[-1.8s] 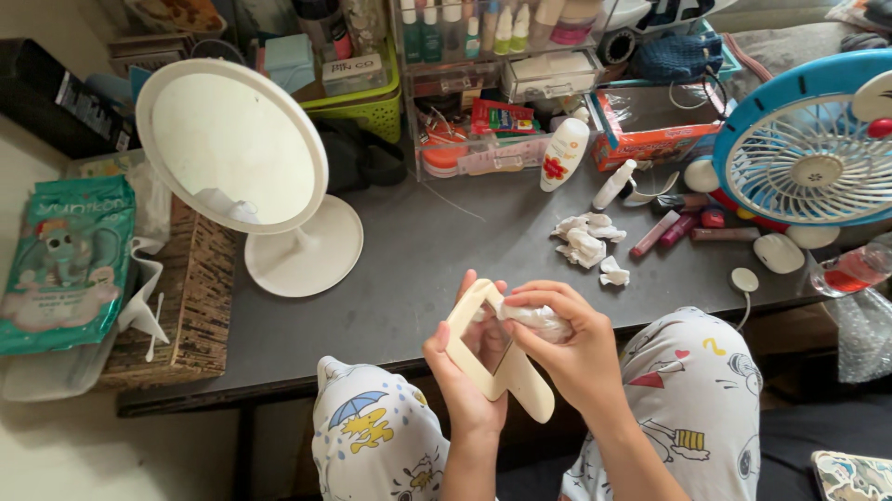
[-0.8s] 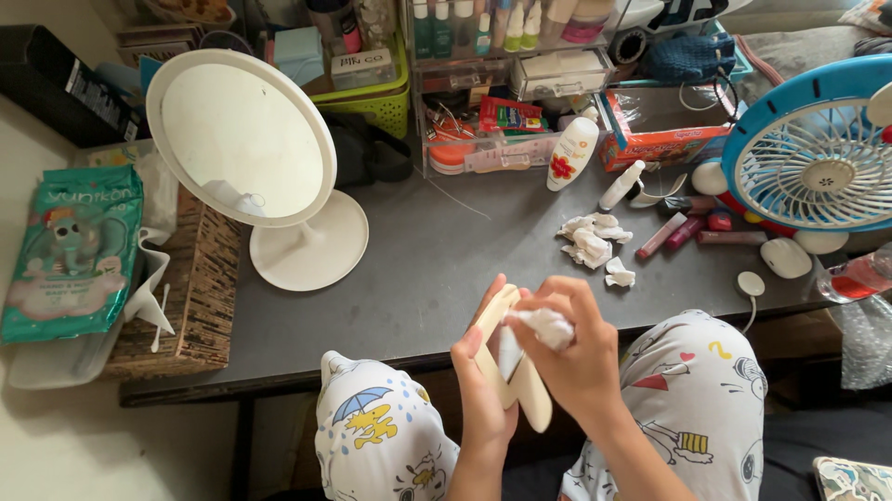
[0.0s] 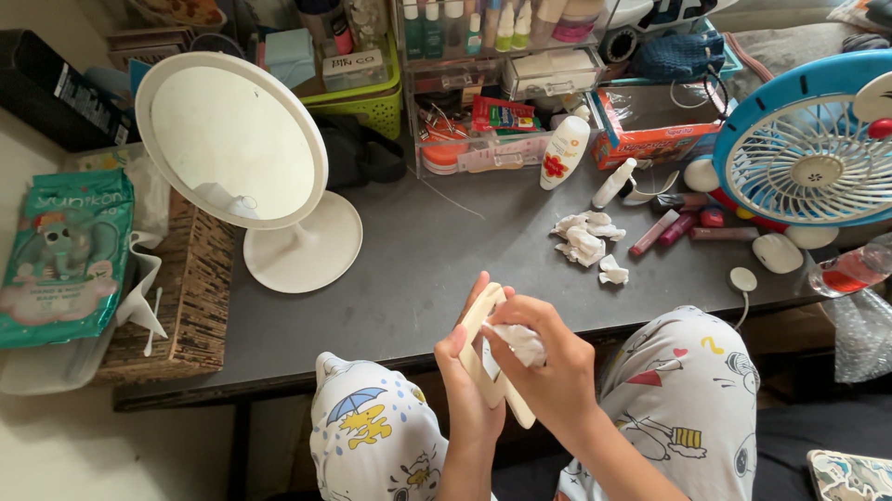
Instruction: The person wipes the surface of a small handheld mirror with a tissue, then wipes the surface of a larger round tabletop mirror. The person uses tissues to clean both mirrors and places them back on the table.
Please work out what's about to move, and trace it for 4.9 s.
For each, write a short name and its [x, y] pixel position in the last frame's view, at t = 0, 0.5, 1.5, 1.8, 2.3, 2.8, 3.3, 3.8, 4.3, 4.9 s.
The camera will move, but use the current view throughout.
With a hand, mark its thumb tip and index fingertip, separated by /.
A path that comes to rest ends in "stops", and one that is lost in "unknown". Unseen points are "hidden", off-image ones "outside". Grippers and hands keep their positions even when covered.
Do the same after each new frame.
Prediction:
crumpled white tissue: [516, 344] [525, 342] [505, 361] [515, 385] [509, 381] [507, 353] [509, 355] [506, 358] [502, 373] [519, 351]
left hand: [454, 327]/[485, 278] [447, 330]/[480, 279] [448, 327]/[480, 279] [441, 326]/[474, 279] [437, 322]/[475, 273] [438, 327]/[473, 278] [447, 326]/[481, 279] [439, 329]/[473, 279] stops
right hand: [490, 334]/[507, 309] [505, 349]/[509, 317] [480, 358]/[489, 333] [496, 388]/[497, 358] [498, 380]/[493, 362] [483, 345]/[485, 333] [487, 348]/[486, 335] [483, 342]/[483, 331] [484, 357]/[485, 347] [498, 358]/[495, 346]

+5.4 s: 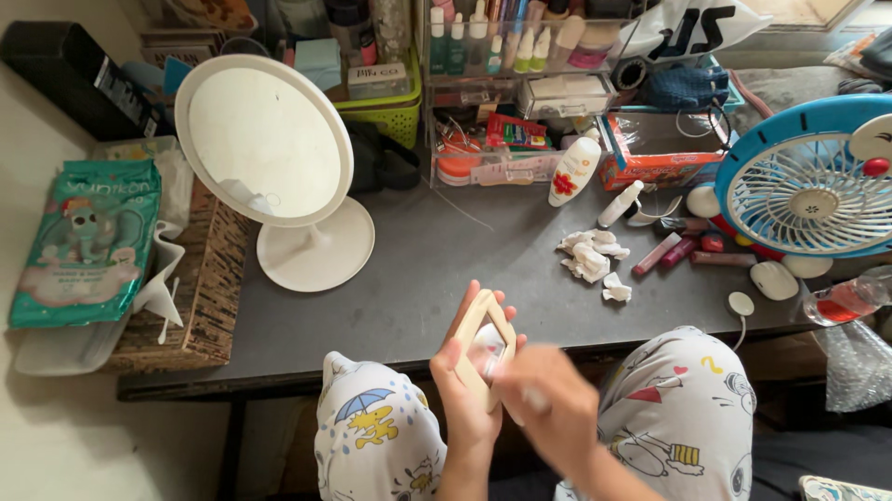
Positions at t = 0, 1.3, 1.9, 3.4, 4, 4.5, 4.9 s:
crumpled white tissue: [519, 385] [507, 386] [568, 336] [519, 332] [501, 361] [499, 372] [492, 376]
right hand: [502, 383]/[503, 369] [482, 379]/[483, 372] [558, 344]/[558, 320] [512, 335]/[505, 320] [501, 375]/[489, 357] [506, 383]/[491, 365] [498, 391]/[486, 371]

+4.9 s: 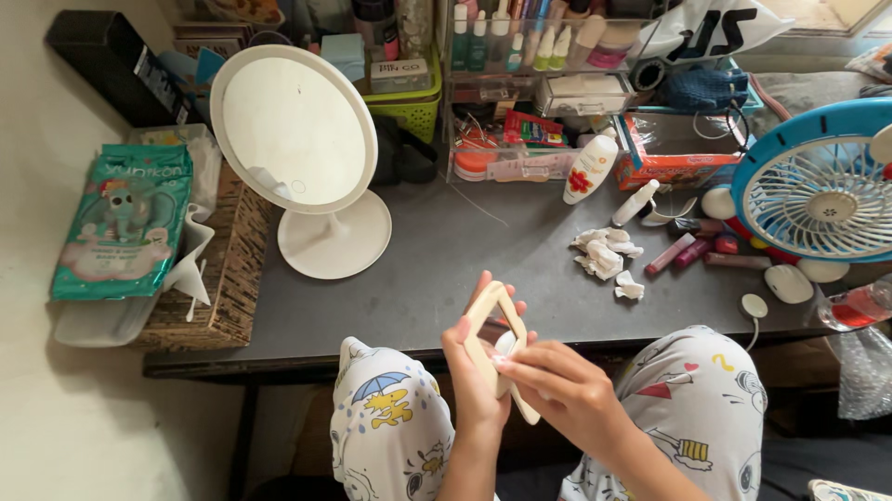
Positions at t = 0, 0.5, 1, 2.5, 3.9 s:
crumpled white tissue: [507, 365] [565, 380] hidden [533, 349] hidden
left hand: [459, 320]/[490, 279] [443, 314]/[478, 272] [428, 304]/[456, 267] [442, 307]/[489, 285] [456, 313]/[498, 293]
right hand: [512, 379]/[501, 359] [549, 377]/[545, 364] [545, 391]/[537, 395] [532, 364]/[535, 340] [514, 369]/[514, 351]

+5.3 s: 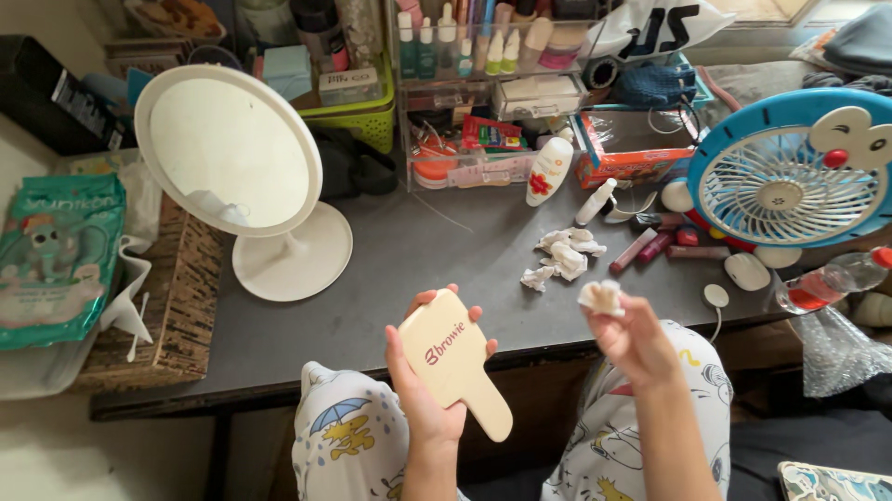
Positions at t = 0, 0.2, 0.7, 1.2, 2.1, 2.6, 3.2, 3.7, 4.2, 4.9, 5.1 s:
cream handheld mirror: [452, 359] [448, 360] [439, 360] [445, 364] [457, 367] [459, 373] [462, 379] [455, 372] [453, 373] [445, 372] [450, 378]
small crumpled white tissue: [601, 298] [549, 328] [434, 352] [443, 354] [430, 380] [453, 392] [450, 396] [449, 388] [445, 414] [463, 382] [468, 374]
left hand: [387, 327]/[435, 297] [383, 327]/[429, 298] [381, 330]/[429, 301] [393, 332]/[431, 303] [398, 329]/[442, 306] [408, 325]/[452, 308] [411, 321]/[454, 312] [409, 335]/[445, 316] [404, 337]/[443, 315] [392, 337]/[434, 314] [401, 338]/[438, 311]
right hand: [620, 297]/[598, 287] [567, 332]/[561, 306] [450, 396]/[446, 382] [457, 390]/[453, 377] [464, 419]/[451, 397] [480, 417]/[464, 399] [480, 416]/[465, 398] [467, 405]/[463, 388] [462, 410]/[459, 402] [456, 415]/[455, 400] [462, 392]/[463, 387]

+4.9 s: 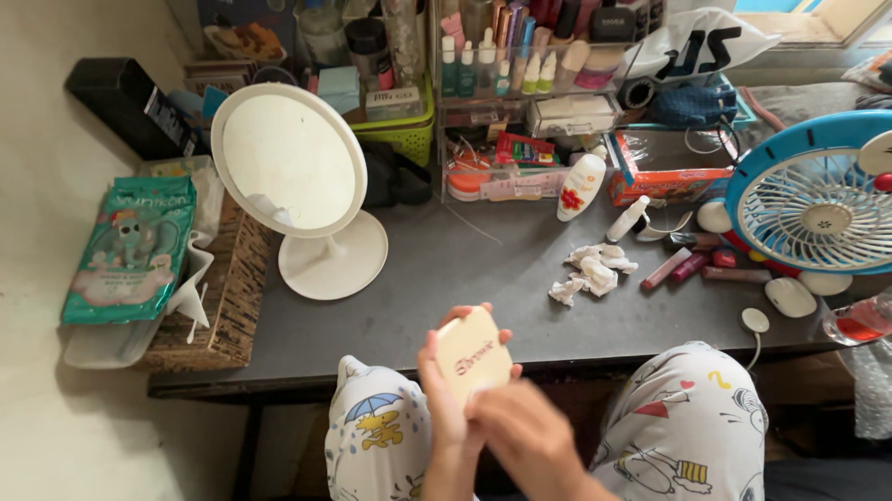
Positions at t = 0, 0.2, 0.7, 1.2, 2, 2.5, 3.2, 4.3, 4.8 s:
cream handheld mirror: [477, 369] [481, 375] [485, 374] [474, 381] [461, 377] [474, 375] [547, 357] [619, 307] [619, 307]
small crumpled white tissue: [495, 371] [498, 362] [504, 351] [495, 367] [551, 364] [492, 378] hidden [615, 337] [567, 341]
round white tabletop mirror: [300, 184] [300, 184] [300, 184] [300, 184] [300, 184] [300, 184] [300, 184] [390, 211] [472, 238]
left hand: [429, 333]/[469, 314] [437, 335]/[473, 313] [437, 333]/[476, 312] [429, 339]/[467, 316] [398, 339]/[440, 314] [413, 337]/[459, 313] [457, 310]/[462, 287] [390, 253]/[387, 240] [447, 285]/[449, 273]
right hand: [485, 409]/[485, 394] [492, 389]/[493, 383] [497, 390]/[498, 379] [499, 387]/[497, 376] [564, 361]/[550, 347] [499, 421]/[492, 404] [578, 381]/[558, 375] [620, 343]/[615, 326] [586, 345]/[582, 333]

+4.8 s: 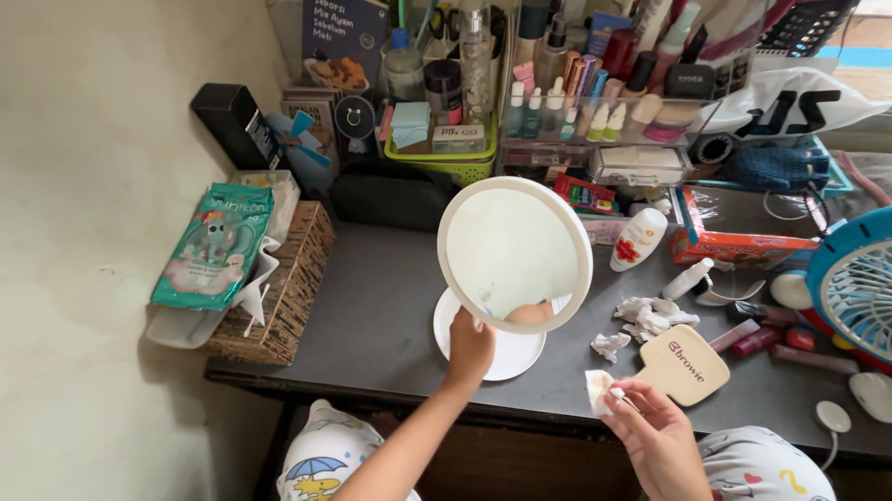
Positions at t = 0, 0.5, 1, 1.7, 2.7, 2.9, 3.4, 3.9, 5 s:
small crumpled white tissue: [601, 392] [527, 368] [455, 296] [441, 280] [434, 272] [437, 268] [513, 258] [626, 244] [597, 343]
round white tabletop mirror: [509, 274] [493, 264] [486, 270] [485, 272] [500, 275] [502, 277] [505, 273] [505, 269] [513, 264]
left hand: [484, 315]/[488, 303] [430, 278]/[457, 274] [422, 264]/[454, 271] [426, 263]/[454, 280] [437, 285]/[452, 262] [451, 296]/[453, 267] [452, 294]/[455, 267] [452, 289]/[457, 266] [565, 401]/[558, 355]
right hand: [621, 402]/[618, 387] [543, 383]/[533, 356] [480, 329]/[455, 306] [468, 321]/[451, 308] [452, 306]/[440, 279] [452, 297]/[441, 276] [448, 248]/[442, 228] [637, 250]/[632, 248] [606, 355]/[597, 329]

